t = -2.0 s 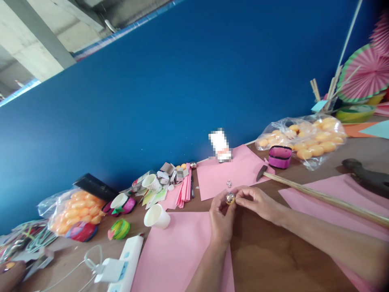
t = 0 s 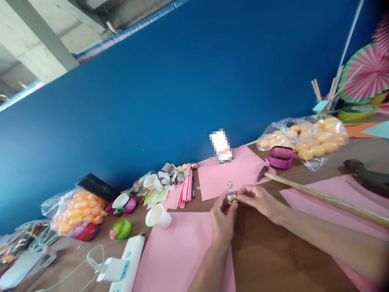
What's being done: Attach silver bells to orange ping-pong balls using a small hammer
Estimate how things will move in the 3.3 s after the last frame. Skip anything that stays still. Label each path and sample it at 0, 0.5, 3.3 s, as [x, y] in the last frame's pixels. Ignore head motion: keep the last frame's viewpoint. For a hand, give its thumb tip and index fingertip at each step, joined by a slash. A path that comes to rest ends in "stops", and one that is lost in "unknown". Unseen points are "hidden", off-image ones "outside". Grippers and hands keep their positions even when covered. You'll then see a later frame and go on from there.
small hammer with wooden handle: [317, 195] [317, 195] [273, 206]
right hand: [236, 197]/[238, 198] [236, 200]/[236, 198] [291, 221]/[275, 201]

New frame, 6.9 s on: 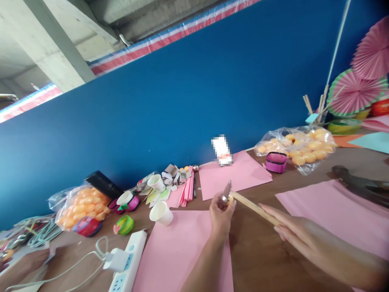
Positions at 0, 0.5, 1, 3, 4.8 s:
left hand: [234, 201]/[227, 193] [235, 203]/[226, 191] [235, 203]/[228, 191] [236, 204]/[228, 192] [226, 198]/[222, 188]

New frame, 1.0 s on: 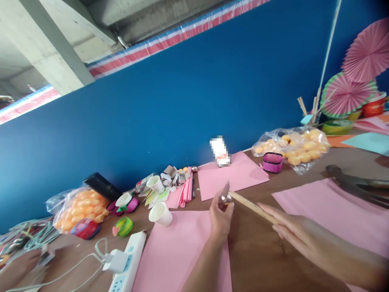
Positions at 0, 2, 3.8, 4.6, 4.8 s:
small hammer with wooden handle: hidden [263, 213] hidden [300, 198] [300, 198]
left hand: [233, 203]/[227, 191] [234, 204]/[226, 192] [224, 198]/[220, 188] stops

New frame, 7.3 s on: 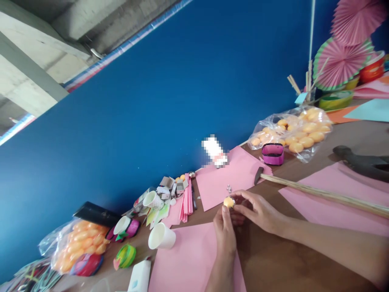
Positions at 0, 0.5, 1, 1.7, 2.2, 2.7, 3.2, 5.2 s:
orange ping-pong ball with silver studs: [229, 203] [215, 203] [216, 203] [219, 202] [220, 203] [220, 202] [224, 201] [227, 204]
left hand: [226, 206]/[235, 207] [213, 204]/[220, 200] [216, 203]/[218, 198] [218, 202]/[219, 198] [220, 202]/[219, 197] [226, 204]/[217, 195] [226, 204]/[217, 194] [230, 207]/[220, 196]
right hand: [236, 205]/[231, 197] [235, 216]/[227, 212] [229, 221]/[219, 220] [232, 187]/[232, 190] [236, 184]/[236, 187] [238, 185]/[238, 189] [234, 186]/[234, 188] [235, 198]/[234, 199]

